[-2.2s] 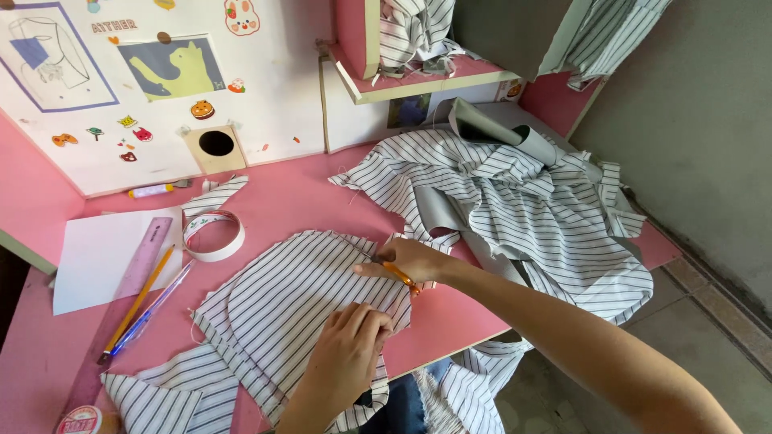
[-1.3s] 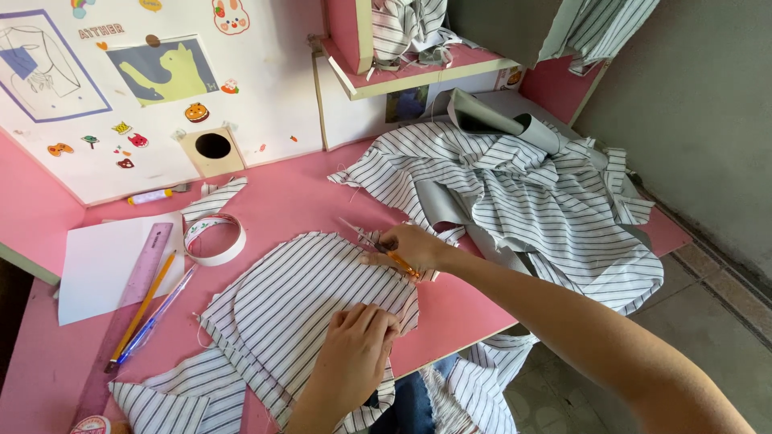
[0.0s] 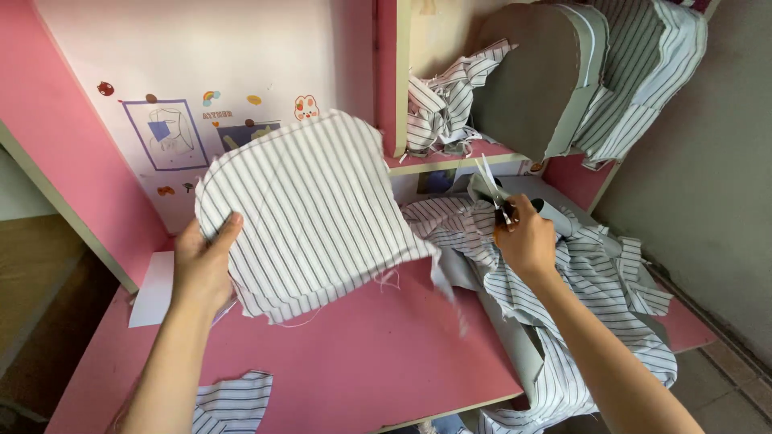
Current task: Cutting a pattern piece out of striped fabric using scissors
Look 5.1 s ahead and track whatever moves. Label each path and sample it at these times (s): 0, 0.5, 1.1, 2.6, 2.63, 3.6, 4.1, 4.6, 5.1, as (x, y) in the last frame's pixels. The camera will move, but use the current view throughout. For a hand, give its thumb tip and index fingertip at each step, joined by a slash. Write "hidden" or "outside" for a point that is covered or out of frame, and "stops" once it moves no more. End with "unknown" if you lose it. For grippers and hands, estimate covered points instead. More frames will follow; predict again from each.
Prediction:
orange-handled scissors: (499, 205) (435, 291) (455, 308) (421, 241) (422, 239) (376, 273) (380, 273) stops
rounded striped fabric pattern piece: (304, 215) (341, 323) (379, 329) (290, 227) (284, 223) (284, 229) (283, 233) (279, 235) (283, 245)
left hand: (244, 213)/(235, 209) (303, 348)/(309, 347) (333, 330)/(322, 311) (259, 251)/(244, 240) (256, 249)/(240, 238) (253, 251)/(234, 234) (255, 254)/(227, 229) (254, 255)/(228, 232) (259, 260)/(241, 235)
right hand: (495, 227)/(503, 208) (432, 304)/(427, 286) (440, 319)/(445, 293) (397, 251)/(409, 242) (396, 249)/(407, 240) (361, 282)/(371, 288) (366, 283)/(376, 284) (364, 282)/(382, 286) (364, 281)/(389, 287)

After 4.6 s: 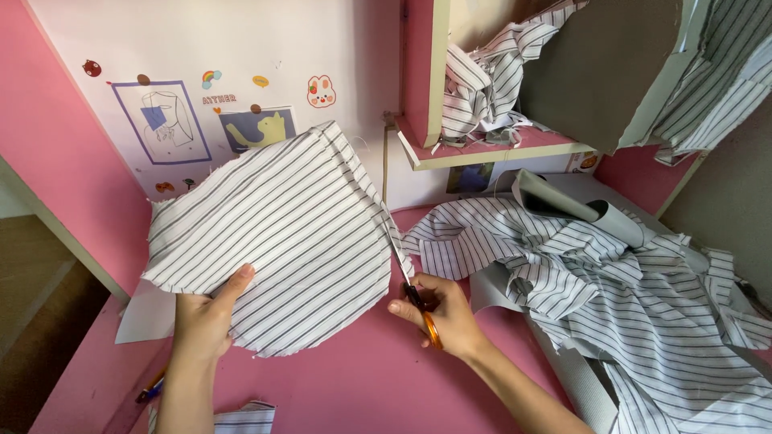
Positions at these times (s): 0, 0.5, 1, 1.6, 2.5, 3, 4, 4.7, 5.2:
orange-handled scissors: (413, 293) (414, 292) (415, 290) (415, 290) (418, 291) (422, 286) (429, 283) (447, 264) (450, 269)
rounded striped fabric pattern piece: (283, 244) (289, 255) (297, 271) (304, 282) (305, 284) (312, 295) (319, 323) (325, 331) (345, 321)
narrow striped fabric strip: hidden hidden hidden hidden hidden hidden hidden (425, 286) (452, 236)
left hand: (251, 269)/(222, 238) (257, 275)/(238, 243) (269, 284)/(245, 240) (275, 290)/(259, 244) (274, 293)/(259, 248) (278, 296)/(267, 251) (282, 314)/(284, 277) (288, 318)/(286, 275) (292, 286)/(300, 264)
right hand: (388, 305)/(412, 310) (389, 303)/(420, 312) (393, 306)/(408, 305) (394, 303)/(404, 299) (399, 302)/(410, 301) (400, 295)/(423, 305) (414, 296)/(421, 301) (426, 257)/(432, 278) (416, 283)/(425, 252)

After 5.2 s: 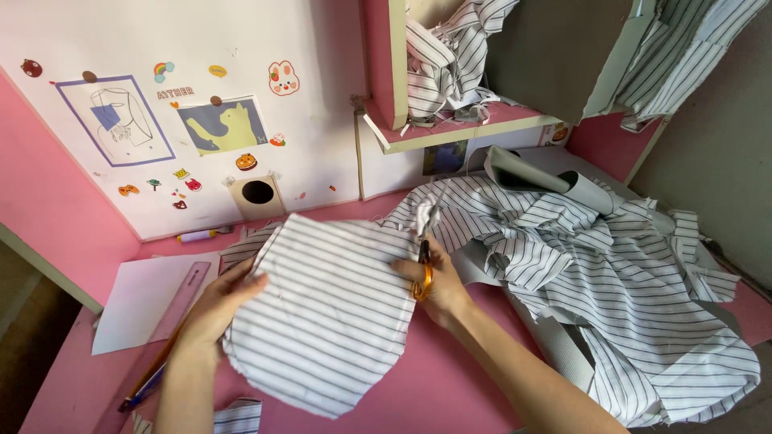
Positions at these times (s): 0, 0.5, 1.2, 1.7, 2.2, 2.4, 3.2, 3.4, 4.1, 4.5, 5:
orange-handled scissors: (425, 251) (426, 255) (453, 293) (400, 326) (384, 283) (379, 302) (384, 297) (385, 297) (389, 296) (389, 290) (388, 284)
rounded striped fabric pattern piece: (323, 311) (327, 278) (326, 283) (243, 229) (170, 212) (159, 215) (245, 239) (239, 238) (256, 245) stops
narrow striped fabric strip: (425, 217) (426, 226) (421, 262) (371, 289) (337, 240) (305, 249) (356, 289) (358, 288) hidden hidden hidden
left hand: (265, 282)/(273, 258) (299, 306)/(296, 295) (299, 300)/(290, 290) (191, 269)/(185, 274) (156, 275)/(127, 263) (151, 274)/(117, 261) (186, 277)/(150, 240) (184, 277)/(148, 240) (209, 278)/(163, 231) (209, 280)/(166, 234) (215, 281)/(179, 235)
right hand: (391, 267)/(399, 236) (395, 257)/(406, 256) (421, 304)/(443, 311) (392, 305)/(387, 338) (408, 258)/(369, 300) (395, 288)/(364, 326) (361, 317)/(373, 306) (362, 316)/(384, 311) (365, 312)/(376, 303) (368, 304)/(378, 298) (362, 295)/(387, 297)

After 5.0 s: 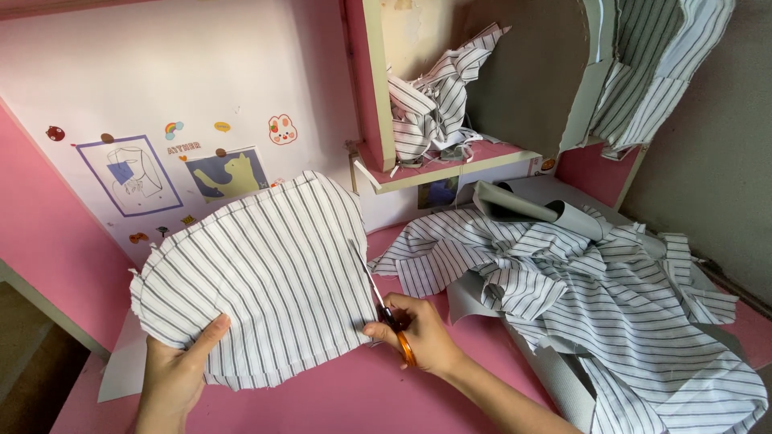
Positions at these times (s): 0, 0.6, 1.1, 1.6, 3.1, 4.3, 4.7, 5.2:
orange-handled scissors: (387, 317) (393, 308) (397, 302) (403, 295) (416, 279) (428, 274) (424, 278) (395, 299)
rounded striped fabric pattern piece: (259, 287) (279, 295) (292, 310) (299, 324) (307, 307) (339, 317) (325, 316) (220, 265)
left hand: (224, 321)/(192, 278) (242, 324)/(221, 282) (248, 333)/(242, 301) (254, 338)/(241, 294) (266, 320)/(252, 287) (302, 339)/(293, 313) (298, 344)/(280, 300) (223, 316)/(195, 285)
right hand: (363, 329)/(387, 330) (368, 317)/(392, 323) (374, 311)/(387, 317) (379, 302)/(398, 313) (382, 306)/(393, 280) (392, 294)/(409, 285) (389, 299)/(410, 287) (373, 313)/(383, 311)

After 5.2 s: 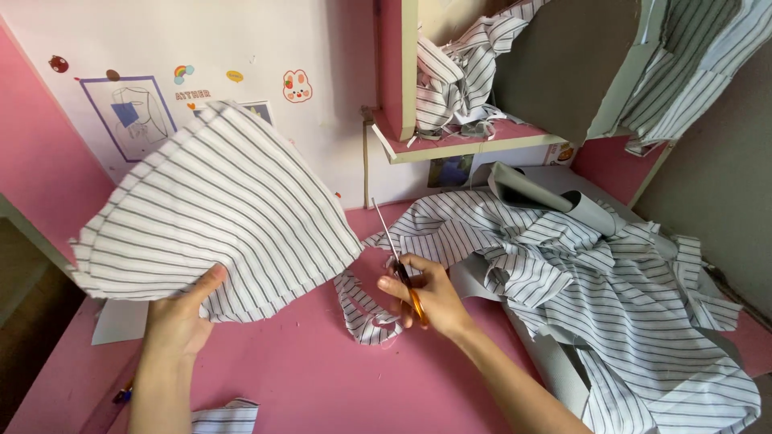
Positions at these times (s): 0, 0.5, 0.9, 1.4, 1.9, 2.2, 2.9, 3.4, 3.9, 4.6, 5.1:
orange-handled scissors: (402, 272) (384, 293) stops
rounded striped fabric pattern piece: (223, 219) (224, 217) (239, 220) (239, 221) (235, 220) (233, 217) (237, 216) (237, 217) (233, 217) (224, 215) (221, 215)
right hand: (377, 284)/(388, 283) (370, 312)/(385, 311) (369, 307)/(376, 305) (369, 307)/(375, 301) (369, 307)/(375, 301) (367, 307)/(373, 300) (368, 307)/(374, 297) (367, 307)/(373, 296) (366, 306)/(374, 299) stops

